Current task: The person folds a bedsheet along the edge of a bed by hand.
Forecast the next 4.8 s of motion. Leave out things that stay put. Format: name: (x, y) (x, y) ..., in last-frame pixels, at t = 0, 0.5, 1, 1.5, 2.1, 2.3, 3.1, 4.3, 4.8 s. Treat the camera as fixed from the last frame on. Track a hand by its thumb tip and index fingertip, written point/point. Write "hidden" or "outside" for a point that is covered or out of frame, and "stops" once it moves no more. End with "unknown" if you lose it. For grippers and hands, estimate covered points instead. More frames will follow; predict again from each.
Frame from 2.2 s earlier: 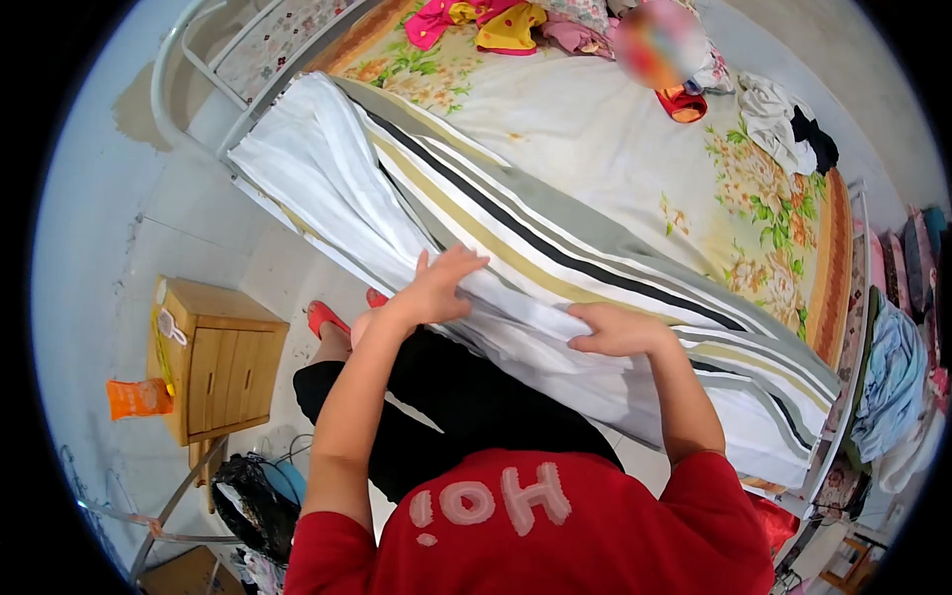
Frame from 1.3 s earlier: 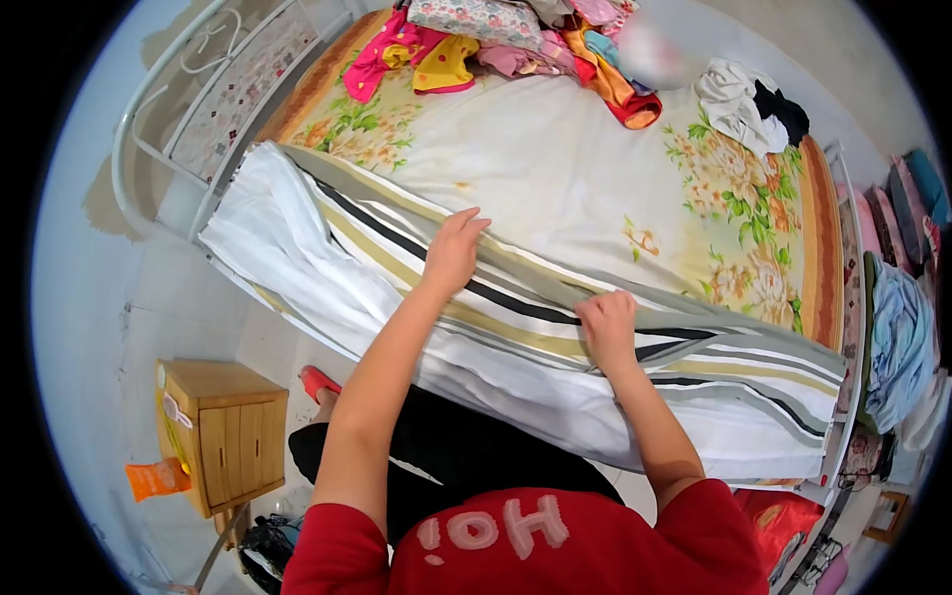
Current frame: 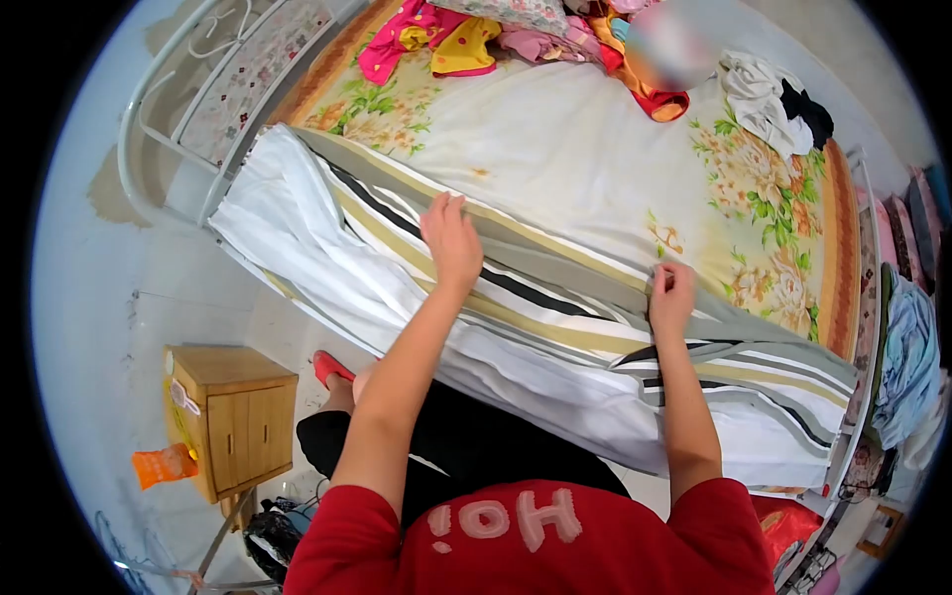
white, grey and olive striped bedsheet: (528, 315) (533, 317) (550, 321) (516, 315) (470, 291) (475, 294) (548, 340) (569, 330) (567, 341)
left hand: (466, 217)/(463, 201) (477, 232)/(482, 215) (473, 231)/(452, 202) (433, 228)/(435, 203) (398, 182)/(396, 175) (410, 198)/(396, 181) (445, 251)/(461, 231) (474, 242)/(479, 225) (491, 266)/(487, 258)
right hand: (654, 272)/(659, 272) (644, 285)/(652, 289) (677, 265)/(682, 281) (616, 313)/(619, 310) (589, 305)/(592, 303) (588, 304)/(594, 301) (688, 316)/(692, 295) (712, 310)/(731, 292) (712, 306)/(717, 298)

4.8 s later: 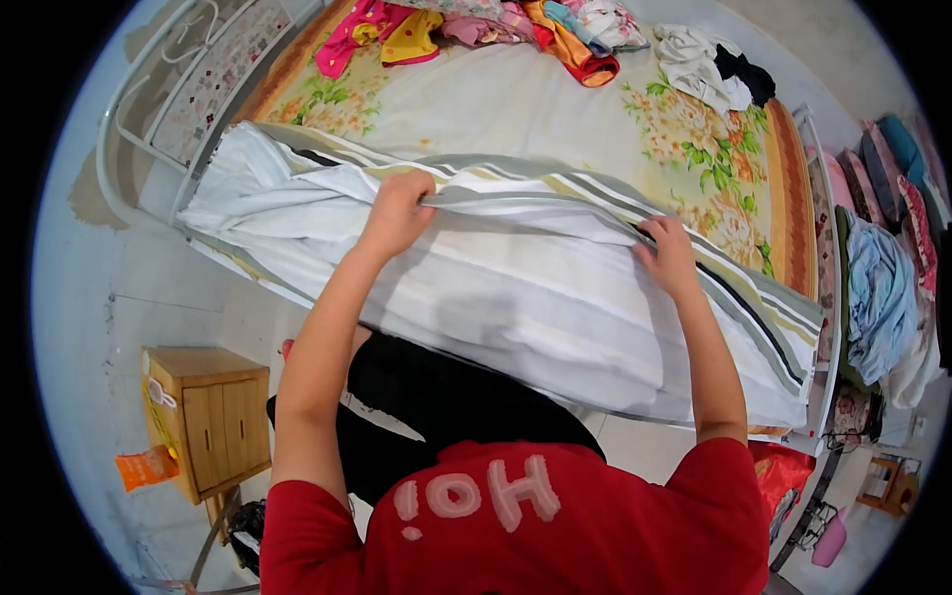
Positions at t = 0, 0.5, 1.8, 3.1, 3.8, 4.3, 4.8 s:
white, grey and olive striped bedsheet: (506, 271) (483, 277) (532, 284) (335, 240) (293, 222) (295, 214) (289, 215)
left hand: (430, 207)/(425, 198) (375, 286)/(373, 283) (435, 313)/(434, 306) (282, 280)/(287, 282) (233, 203)/(229, 197) (236, 171)/(232, 174) (224, 185)/(229, 194)
right hand: (647, 233)/(650, 225) (641, 354)/(640, 347) (516, 320)/(522, 303) (263, 220)/(278, 204) (259, 224)/(257, 211) stops

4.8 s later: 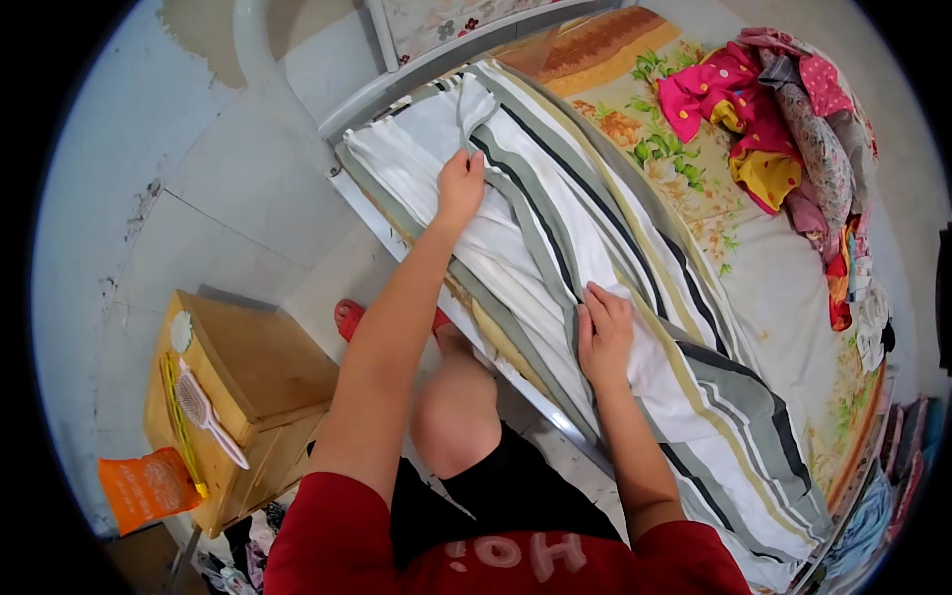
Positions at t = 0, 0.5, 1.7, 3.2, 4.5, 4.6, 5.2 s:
white, grey and olive striped bedsheet: (632, 330) (640, 329) (621, 316) (656, 296) (661, 393) (663, 392) (656, 368)
left hand: (479, 154)/(474, 171) (405, 168)/(414, 163) (425, 213)/(414, 211) (496, 191)/(486, 158) (489, 327)/(510, 296) (493, 320)/(509, 292) (493, 279)/(491, 263)
right hand: (584, 310)/(586, 292) (585, 315)/(587, 296) (571, 338)/(572, 329) (601, 341)/(614, 307) (601, 359)/(606, 343) (603, 362)/(607, 345) (611, 374)/(614, 355)

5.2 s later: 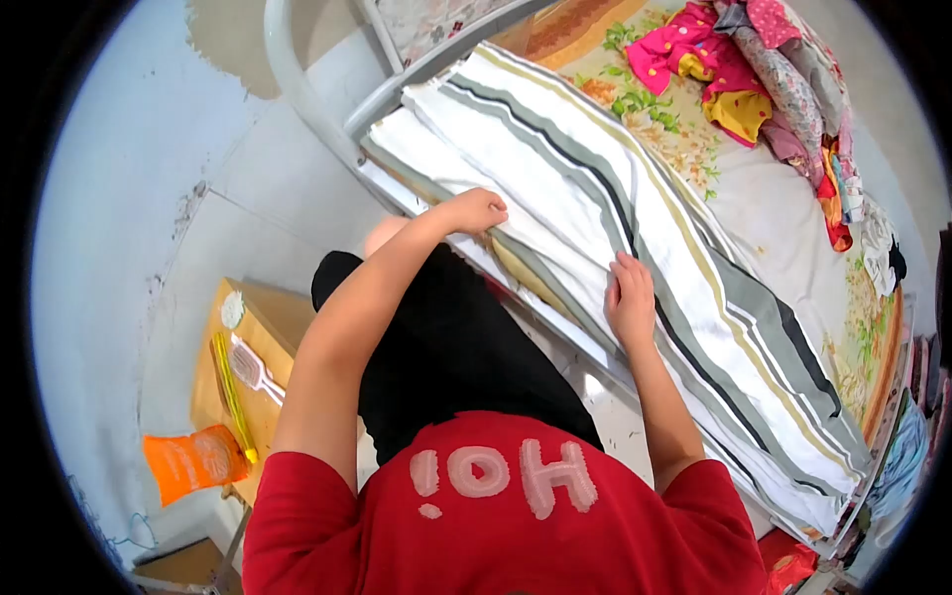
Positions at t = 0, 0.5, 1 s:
white, grey and olive striped bedsheet: (654, 275) (634, 239) (610, 212)
left hand: (505, 218)/(502, 209) (438, 128)/(411, 121) (400, 135)/(397, 124)
right hand: (617, 285)/(616, 267) (591, 253)/(592, 242) (534, 188)/(540, 175)

